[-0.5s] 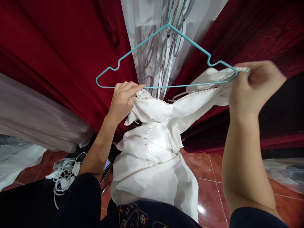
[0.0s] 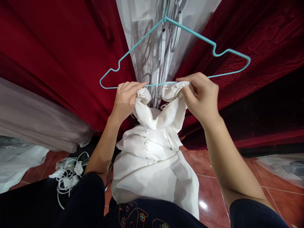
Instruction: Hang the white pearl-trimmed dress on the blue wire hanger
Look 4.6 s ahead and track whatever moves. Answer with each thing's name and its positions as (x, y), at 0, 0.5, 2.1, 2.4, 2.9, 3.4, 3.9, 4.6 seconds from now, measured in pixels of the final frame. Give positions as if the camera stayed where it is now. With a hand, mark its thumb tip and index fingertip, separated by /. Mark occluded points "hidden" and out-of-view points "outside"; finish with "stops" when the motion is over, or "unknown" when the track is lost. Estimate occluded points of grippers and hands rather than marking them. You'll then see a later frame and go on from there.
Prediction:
left hand: (135, 91)/(148, 85) (102, 92)/(101, 92) (150, 90)/(161, 92) (145, 88)/(156, 89) (156, 87)/(161, 86) (155, 87)/(161, 88) (153, 89)/(163, 87) (152, 86)/(157, 87)
right hand: (183, 86)/(177, 83) (182, 88)/(178, 90) (260, 56)/(276, 38) (207, 54)/(208, 46) (162, 88)/(160, 88) (159, 87)/(159, 88) (160, 87)/(160, 89) (155, 86)/(156, 87)

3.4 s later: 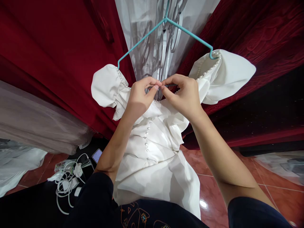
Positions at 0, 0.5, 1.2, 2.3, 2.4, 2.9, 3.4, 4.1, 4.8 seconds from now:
left hand: (155, 87)/(161, 88) (154, 89)/(163, 87) (153, 86)/(158, 87) (132, 75)/(134, 70) (129, 70)/(118, 57) (88, 69)/(97, 65) (108, 103)/(110, 105) (135, 91)/(146, 89) (131, 92)/(141, 91)
right hand: (160, 87)/(159, 88) (160, 87)/(160, 89) (156, 87)/(157, 87) (155, 88)/(153, 89) (154, 89)/(153, 89) (156, 88)/(156, 90) (160, 92)/(156, 90) (172, 78)/(169, 83) (235, 46)/(225, 53)

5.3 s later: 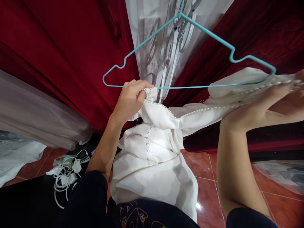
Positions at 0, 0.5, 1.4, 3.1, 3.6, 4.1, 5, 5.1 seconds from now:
white pearl-trimmed dress: (152, 141) (153, 144) (154, 142) (154, 141) (153, 140) (153, 141) (159, 142) (157, 142)
blue wire hanger: (180, 15) (178, 16) (180, 15) (181, 15) (178, 13) (174, 14) stops
left hand: (141, 92)/(152, 91) (147, 93)/(157, 89) (102, 92)/(96, 86) (164, 91)/(174, 92) (156, 90)/(168, 93) (151, 91)/(164, 93) (128, 71)/(118, 60) (127, 68)/(118, 60)
right hand: (294, 69)/(287, 65) (189, 92)/(182, 84) (186, 82)/(177, 81) (215, 93)/(215, 84) (267, 79)/(278, 80) unknown

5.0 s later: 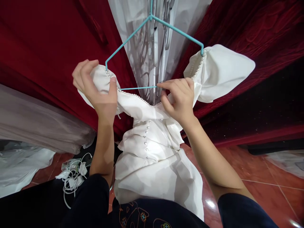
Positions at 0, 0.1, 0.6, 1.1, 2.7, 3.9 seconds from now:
left hand: (114, 75)/(104, 66) (115, 73)/(106, 66) (94, 90)/(92, 90) (123, 110)/(129, 114) (136, 95)/(142, 93) (90, 97)/(82, 92)
right hand: (164, 93)/(157, 88) (165, 92)/(158, 88) (167, 90)/(161, 86) (161, 95)/(153, 87) (274, 63)/(265, 64) (175, 87)/(170, 85)

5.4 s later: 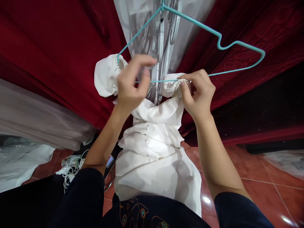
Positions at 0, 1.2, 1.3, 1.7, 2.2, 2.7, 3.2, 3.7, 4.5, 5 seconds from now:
blue wire hanger: (163, 6) (157, 10) (158, 6) (158, 9) (162, 8) (162, 10) (160, 7) (160, 8) (157, 7) (161, 7)
left hand: (141, 66)/(153, 62) (149, 87)/(161, 86) (149, 87)/(160, 86) (150, 87)/(162, 86) (158, 89)/(169, 85) (109, 65)/(116, 61) (103, 91)/(110, 88) (145, 85)/(152, 84) (141, 86)/(149, 86) (147, 86)/(156, 84)

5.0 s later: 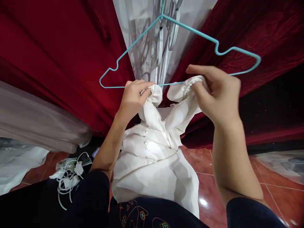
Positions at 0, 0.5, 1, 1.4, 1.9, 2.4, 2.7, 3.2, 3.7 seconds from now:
left hand: (147, 89)/(156, 87) (119, 98)/(116, 97) (104, 45)/(98, 49) (149, 75)/(156, 72) (151, 87)/(161, 89) (152, 89)/(163, 90) (151, 89)/(162, 88) (138, 87)/(149, 81) (95, 62)/(101, 57)
right hand: (195, 87)/(185, 75) (188, 88)/(179, 82) (188, 90)/(179, 84) (188, 90)/(179, 84) (218, 89)/(238, 73) (228, 42)/(234, 11) (197, 69)/(186, 63) (160, 96)/(154, 88) (165, 94)/(158, 87)

